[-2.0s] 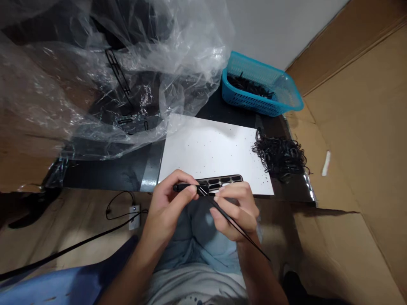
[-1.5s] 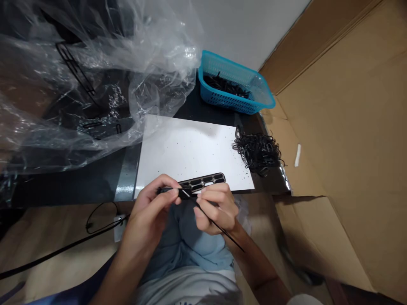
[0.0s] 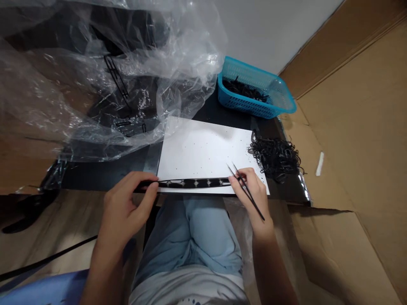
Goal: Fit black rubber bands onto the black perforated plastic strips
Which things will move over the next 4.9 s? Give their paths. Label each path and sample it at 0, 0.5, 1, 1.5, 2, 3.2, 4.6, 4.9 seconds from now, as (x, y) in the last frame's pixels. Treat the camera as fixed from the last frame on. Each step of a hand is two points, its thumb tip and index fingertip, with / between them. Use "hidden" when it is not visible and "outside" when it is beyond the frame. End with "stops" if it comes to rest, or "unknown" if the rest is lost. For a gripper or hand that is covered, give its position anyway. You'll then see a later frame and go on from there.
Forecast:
black tweezers: (247, 192) (252, 212) (207, 213) (203, 214) (202, 214) (209, 204) (201, 214) (202, 215)
left hand: (158, 184)/(159, 182) (154, 189)/(158, 182) (166, 190)/(168, 186) stops
right hand: (231, 177)/(235, 177) (226, 187)/(226, 193) (187, 198)/(188, 205) (182, 198)/(185, 207) (182, 201)/(183, 205) (183, 193)/(188, 202) (182, 202)/(184, 208) (182, 200)/(185, 207)

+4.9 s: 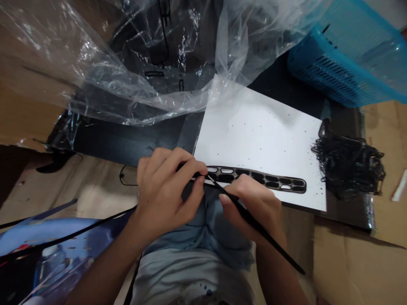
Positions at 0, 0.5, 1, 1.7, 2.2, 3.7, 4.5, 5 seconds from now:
black tweezers: (254, 224) (268, 213) (253, 223) (250, 224) (252, 223) (250, 222) (270, 206) (289, 227)
right hand: (223, 195)/(225, 204) (226, 187)/(228, 200) (224, 201)/(225, 206) (222, 200)/(223, 206) (223, 198)/(224, 205) (223, 198)/(222, 204) (231, 189)/(234, 201) (251, 201)/(253, 205)

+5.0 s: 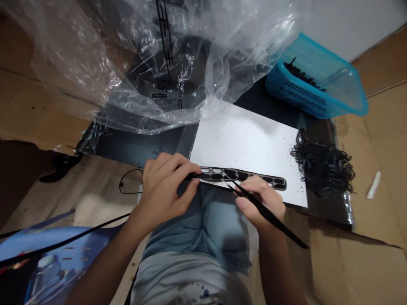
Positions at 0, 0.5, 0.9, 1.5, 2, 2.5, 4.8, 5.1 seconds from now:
black perforated strip: (226, 175) (228, 176) (228, 180) (223, 177) (233, 180) (238, 180) (239, 184) (240, 184)
black tweezers: (265, 212) (267, 215) (265, 225) (239, 207) (245, 215) (300, 242) (299, 243) (293, 237)
left hand: (195, 179)/(199, 174) (198, 180)/(202, 174) (198, 185)/(205, 183) (208, 192)/(211, 184) (223, 199)/(220, 207) (225, 197)/(224, 197) (243, 203)/(239, 209) (252, 208)/(246, 215)
right hand: (237, 194)/(237, 196) (234, 195)/(234, 189) (229, 196)/(231, 185) (223, 182)/(219, 183) (230, 198)/(228, 195) (259, 216)/(263, 213) (269, 224)/(273, 225) (273, 220)/(280, 223)

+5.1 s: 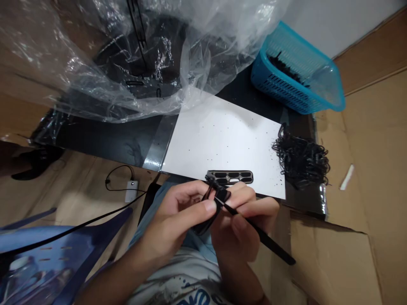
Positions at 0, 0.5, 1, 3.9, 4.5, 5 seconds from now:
black perforated strip: (211, 178) (213, 178) (195, 178) (200, 186) stops
black tweezers: (254, 230) (273, 239) (271, 203) (249, 262) (246, 263) (252, 270)
left hand: (219, 202)/(214, 210) (219, 201)/(215, 207) (184, 195)/(189, 192) (197, 211)/(192, 217) (198, 212)/(191, 218) (197, 213)/(192, 214)
right hand: (238, 214)/(243, 217) (255, 221)/(263, 225) (242, 174)/(247, 174) (220, 238)/(230, 235) (221, 237)/(230, 233) (219, 237)/(229, 239)

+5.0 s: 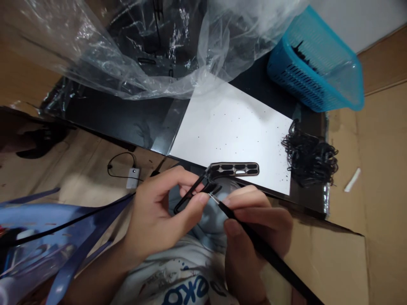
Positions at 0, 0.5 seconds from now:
black tweezers: (263, 249) (264, 238)
left hand: (205, 195)/(200, 196) (215, 200)/(205, 206)
right hand: (227, 219)/(240, 219) (237, 222)/(243, 219)

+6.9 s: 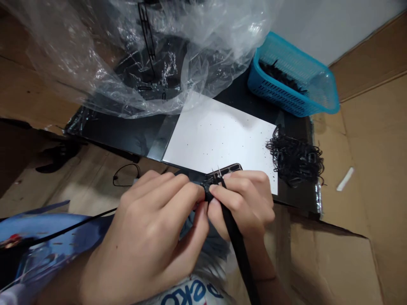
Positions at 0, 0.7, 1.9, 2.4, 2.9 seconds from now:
black perforated strip: (211, 180) (214, 179) hidden (222, 150) (227, 141)
black tweezers: (235, 235) (243, 225) hidden (273, 167) (258, 175)
left hand: (203, 205)/(204, 205) (204, 190)/(206, 203) (220, 141)/(206, 149) (186, 102)/(191, 109) (220, 126)/(213, 141)
right hand: (216, 192)/(209, 193) (221, 186)/(216, 188) (159, 139)/(165, 115) (253, 131)/(251, 133) (243, 133)/(239, 133)

